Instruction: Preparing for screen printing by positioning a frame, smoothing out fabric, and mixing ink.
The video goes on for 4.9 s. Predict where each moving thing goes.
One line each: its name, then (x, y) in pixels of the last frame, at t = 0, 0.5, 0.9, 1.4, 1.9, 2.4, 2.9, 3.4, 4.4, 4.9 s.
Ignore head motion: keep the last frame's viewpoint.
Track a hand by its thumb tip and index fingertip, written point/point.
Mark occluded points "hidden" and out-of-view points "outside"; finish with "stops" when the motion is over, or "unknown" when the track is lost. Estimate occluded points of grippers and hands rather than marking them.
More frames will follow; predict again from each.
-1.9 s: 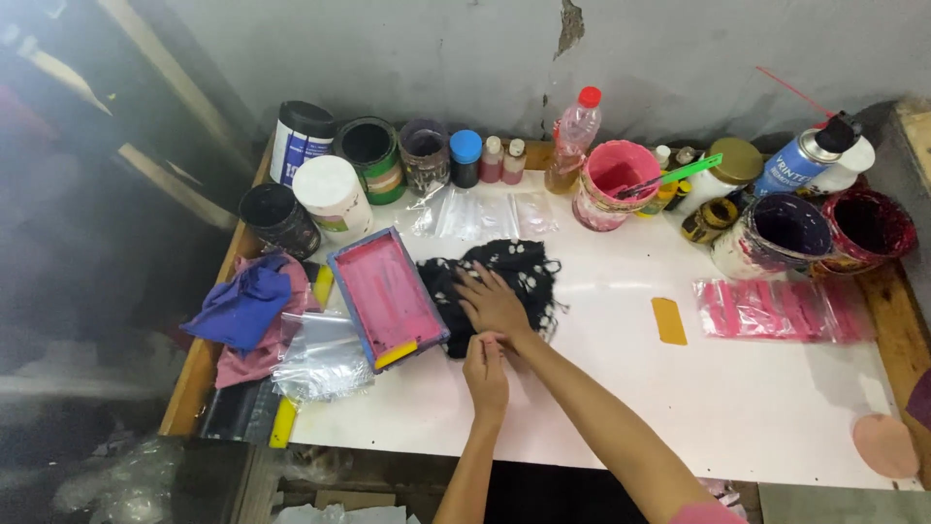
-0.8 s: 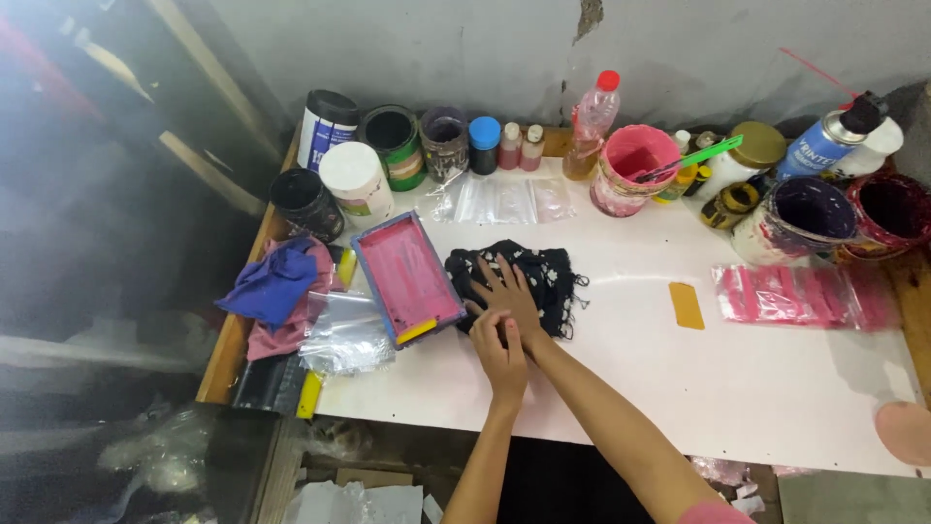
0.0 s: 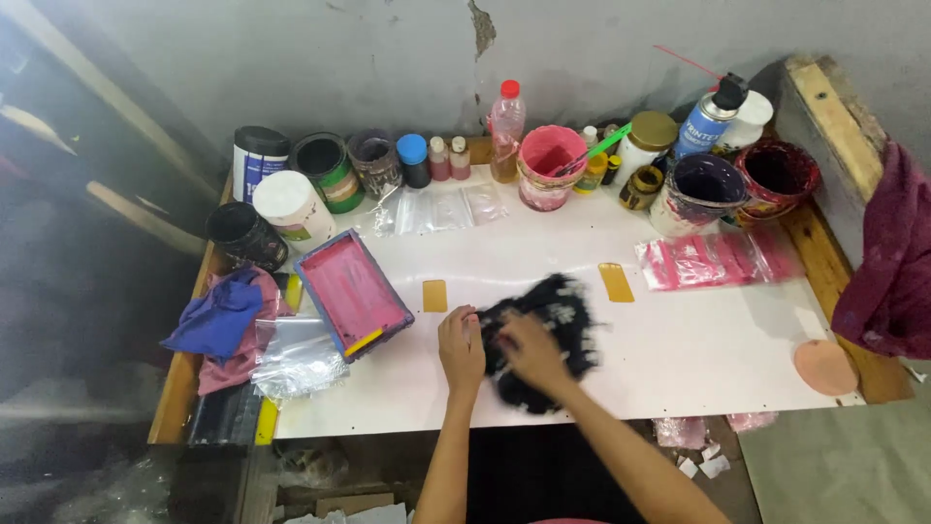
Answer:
black floral cloth: (541, 342) (582, 315) (569, 268) (634, 352) (707, 356) (512, 369) (469, 372) (456, 406) (738, 371) (756, 343)
left hand: (475, 317)/(474, 311) (474, 318)/(475, 313) (475, 320)/(475, 312) (475, 322)/(474, 313) (473, 322)/(473, 316) (432, 329)/(444, 315) (475, 330)/(463, 319) (467, 336)/(459, 323) (495, 327)/(475, 299) (515, 307)/(489, 279)
right hand: (495, 341)/(498, 337) (554, 301)/(562, 280) (544, 246)/(549, 227) (631, 343)/(627, 319) (646, 323)/(681, 316) (522, 323)/(528, 312) (451, 384)/(446, 352) (443, 427)/(451, 418) (765, 332)/(778, 351) (696, 316)/(743, 314)

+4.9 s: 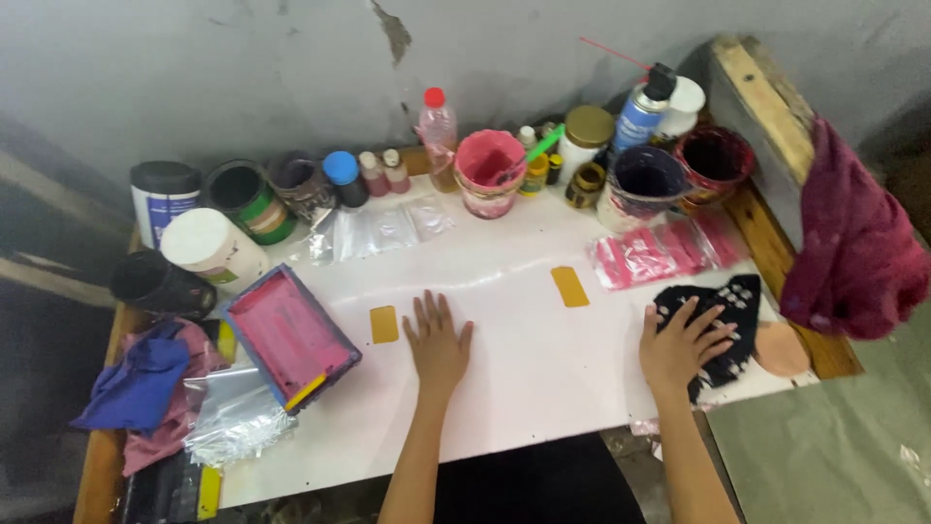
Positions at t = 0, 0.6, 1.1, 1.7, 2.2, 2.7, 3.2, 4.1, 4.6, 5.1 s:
pink ink tub: (489, 173) (488, 175) (490, 210) (465, 334) (484, 347) (478, 311) (463, 306) (464, 314) (463, 315) (476, 302)
green-handled spatula: (529, 156) (529, 156) (532, 193) (513, 325) (500, 371) (504, 350) (499, 316) (498, 308) (497, 307) (503, 313)
left hand: (471, 324)/(441, 298) (480, 303)/(458, 279) (472, 295)/(444, 276) (499, 365)/(464, 309) (495, 367)/(443, 322) (498, 337)/(440, 279) (494, 347)/(452, 269) (494, 353)/(453, 283) (494, 355)/(449, 282) (496, 340)/(443, 280)
right hand: (651, 310)/(695, 303) (459, 219)/(509, 179) (457, 236)/(506, 202) (528, 363)/(554, 306) (503, 371)/(499, 359) (507, 373)/(501, 361) (510, 339)/(503, 329) (506, 325)/(499, 318) (505, 327)/(498, 320) (501, 320)/(491, 313)

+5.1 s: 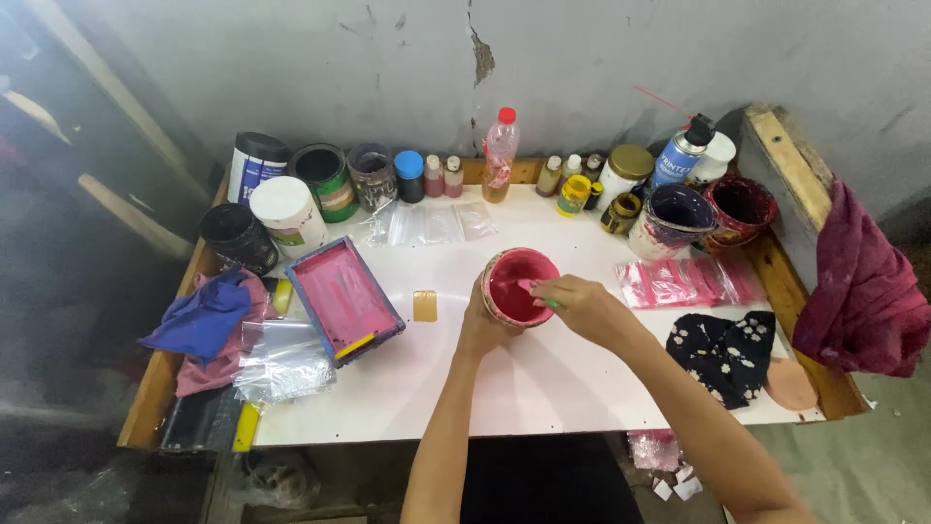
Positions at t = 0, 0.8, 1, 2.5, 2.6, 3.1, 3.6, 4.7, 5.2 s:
green-handled spatula: (545, 297) (556, 311) (555, 327) (542, 325) (536, 329) (552, 309) (561, 314) (566, 307) (562, 316)
left hand: (531, 326)/(494, 262) (531, 317)/(498, 263) (526, 311)/(503, 270) (521, 300)/(502, 261) (521, 297)/(508, 266) (523, 302)/(505, 268) (522, 308)/(497, 271) (524, 316)/(478, 261) (531, 321)/(485, 262)
right hand: (544, 302)/(535, 295) (559, 323)/(549, 315) (554, 333)/(545, 325) (544, 334)/(532, 329) (540, 341)/(530, 335) (558, 324)/(551, 321) (576, 314)/(569, 310) (606, 332)/(595, 320) (587, 331)/(579, 318)

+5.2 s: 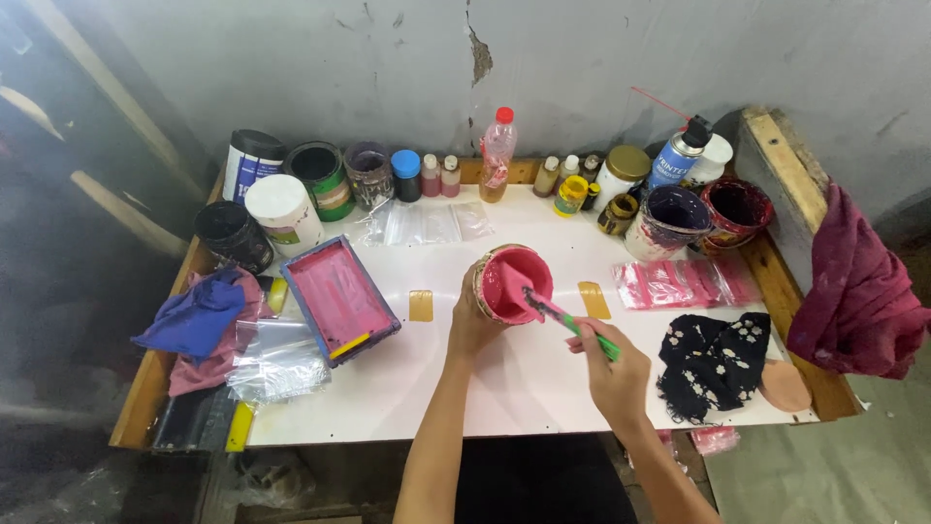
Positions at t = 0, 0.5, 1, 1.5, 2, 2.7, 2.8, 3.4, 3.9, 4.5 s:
pink ink tub: (512, 285) (525, 301) (525, 300) (526, 301) (524, 298) (509, 284) (510, 284) (512, 287) (526, 301) (531, 305)
green-handled spatula: (560, 316) (532, 333) (537, 336) (548, 308) (554, 318) (570, 309) (572, 306) (575, 313) (537, 327) (555, 333)
left hand: (529, 321)/(483, 261) (524, 307)/(502, 270) (512, 299)/(503, 270) (512, 301)/(501, 266) (517, 306)/(499, 269) (528, 321)/(487, 262) (524, 321)/(483, 264) (529, 323)/(491, 264) (523, 310)/(501, 274) (515, 306)/(505, 271)
right hand: (585, 331)/(576, 318) (532, 334)/(519, 325) (543, 351)/(533, 346) (554, 328)/(547, 321) (569, 315)/(560, 311) (614, 321)/(600, 316) (616, 322)/(600, 315) (607, 339)/(596, 325) (531, 330)/(520, 318) (554, 345)/(544, 341)

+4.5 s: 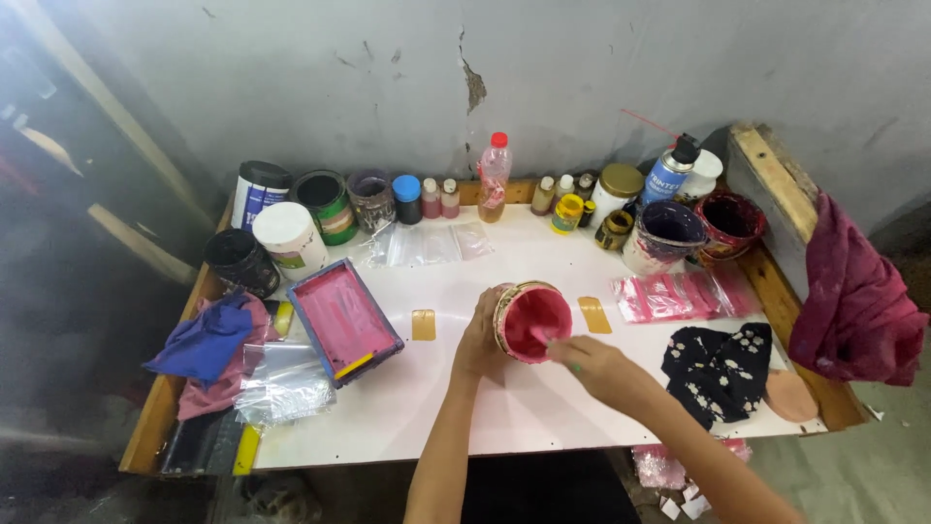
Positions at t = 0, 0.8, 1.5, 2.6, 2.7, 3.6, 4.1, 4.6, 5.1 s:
pink ink tub: (531, 320) (522, 311) (514, 306) (531, 323) (531, 322) (537, 330) (528, 318) (519, 309) (509, 301)
green-handled spatula: (554, 346) (561, 325) (579, 324) (548, 340) (554, 334) (563, 343) (567, 347) (570, 333) (584, 322)
left hand: (516, 322)/(504, 287) (526, 329)/(500, 289) (526, 342)/(493, 281) (521, 328)/(506, 293) (522, 328)/(506, 293) (531, 339)/(513, 297) (528, 332)/(501, 292) (534, 340)/(495, 291) (526, 335)/(485, 283)
right hand: (554, 358)/(544, 355) (594, 333)/(583, 329) (619, 352)/(603, 339) (544, 341)/(535, 333) (554, 340)/(544, 331) (578, 355)/(570, 355) (590, 349)/(578, 344) (608, 346)/(596, 341) (622, 343)/(607, 335)

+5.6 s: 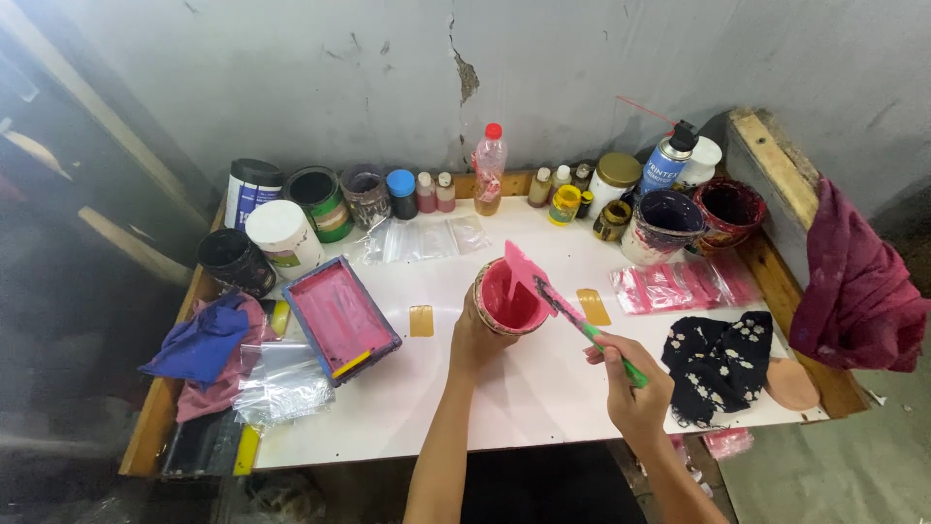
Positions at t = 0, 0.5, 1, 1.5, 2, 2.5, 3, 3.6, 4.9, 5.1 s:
pink ink tub: (511, 298) (527, 311) (524, 309) (530, 313) (529, 316) (518, 302) (510, 298) (511, 300) (528, 316) (532, 320)
green-handled spatula: (575, 317) (570, 302) (526, 330) (550, 343) (563, 328) (564, 325) (578, 312) (582, 320) (541, 357) (546, 326)
left hand: (527, 332)/(487, 276) (534, 336)/(498, 286) (539, 340)/(501, 287) (532, 335)/(499, 289) (526, 328)/(505, 290) (535, 331)/(495, 286) (529, 332)/(485, 282) (527, 335)/(486, 281) (541, 344)/(506, 291) (536, 351)/(508, 292)
right hand: (613, 351)/(596, 339) (585, 292)/(579, 296) (529, 335)/(513, 329) (560, 351)/(549, 349) (571, 319)/(565, 320) (601, 331)/(588, 326) (624, 335)/(607, 326) (623, 353)/(607, 336) (543, 362)/(532, 355) (560, 348)/(547, 344)

